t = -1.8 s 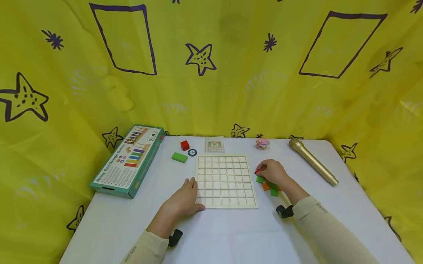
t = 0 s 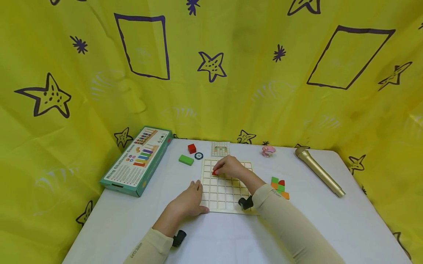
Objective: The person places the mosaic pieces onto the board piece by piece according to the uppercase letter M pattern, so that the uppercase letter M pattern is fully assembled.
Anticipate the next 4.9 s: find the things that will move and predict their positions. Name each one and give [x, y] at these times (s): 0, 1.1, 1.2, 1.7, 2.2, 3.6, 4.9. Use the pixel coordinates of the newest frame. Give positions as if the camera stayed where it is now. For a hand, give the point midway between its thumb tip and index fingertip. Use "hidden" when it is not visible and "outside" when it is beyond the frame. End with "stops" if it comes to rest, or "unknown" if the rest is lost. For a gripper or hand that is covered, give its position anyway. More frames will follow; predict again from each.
right hand: [217, 172] [215, 175] [215, 175] [221, 174] [238, 172] [277, 179] [276, 180]

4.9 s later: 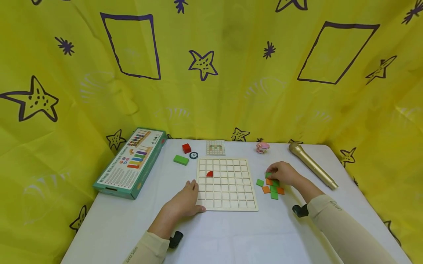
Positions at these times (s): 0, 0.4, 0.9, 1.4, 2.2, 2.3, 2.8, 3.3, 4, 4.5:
green square mosaic tile: [268, 175] [264, 172] [252, 169] [244, 168] [230, 170] [228, 170] [222, 171] [218, 172] stops
right hand: [271, 176] [266, 171] [254, 167] [247, 166] [232, 168] [231, 168] [225, 169] [221, 171] stops

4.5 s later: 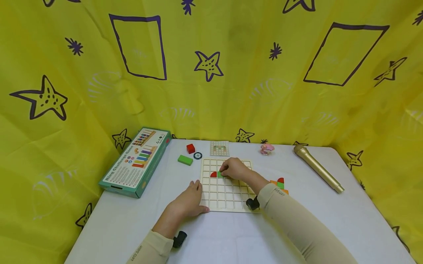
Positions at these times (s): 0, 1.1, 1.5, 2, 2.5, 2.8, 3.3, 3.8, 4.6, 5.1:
right hand: [223, 175] [234, 171] [246, 169] [257, 171] [265, 174] [268, 176] [274, 181] [274, 184] [274, 185] [271, 179]

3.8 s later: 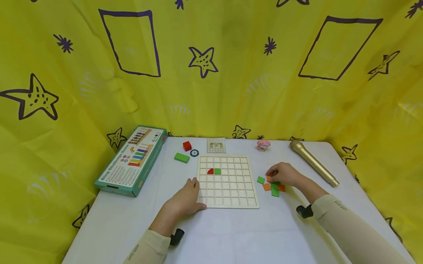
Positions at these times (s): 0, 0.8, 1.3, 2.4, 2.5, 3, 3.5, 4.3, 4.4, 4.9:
orange square mosaic tile: [270, 179] [269, 178] [267, 176] [245, 168] [243, 168] [234, 167] [228, 169] [225, 171] stops
right hand: [270, 179] [270, 180] [268, 175] [247, 167] [245, 167] [236, 167] [230, 168] [227, 171] stops

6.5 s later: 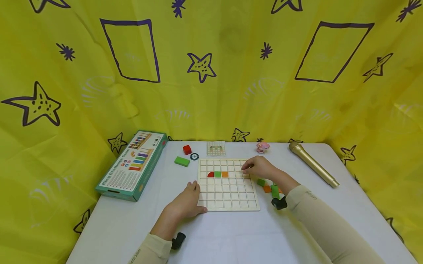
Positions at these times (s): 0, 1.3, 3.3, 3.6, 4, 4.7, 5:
green square mosaic tile: [261, 183] [260, 182] [258, 180] [255, 178] [251, 176] [242, 174] [240, 173]
right hand: [246, 172] [259, 178] [262, 180] [260, 177] [255, 176] [245, 173] [242, 172]

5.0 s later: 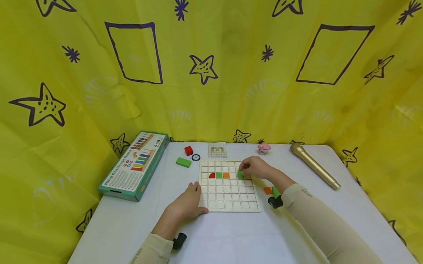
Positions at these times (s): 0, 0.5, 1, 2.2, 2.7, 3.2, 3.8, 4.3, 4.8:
right hand: [243, 173] [238, 173] [236, 174] [237, 174] [242, 171] [254, 170] [264, 172] [271, 174] [277, 177]

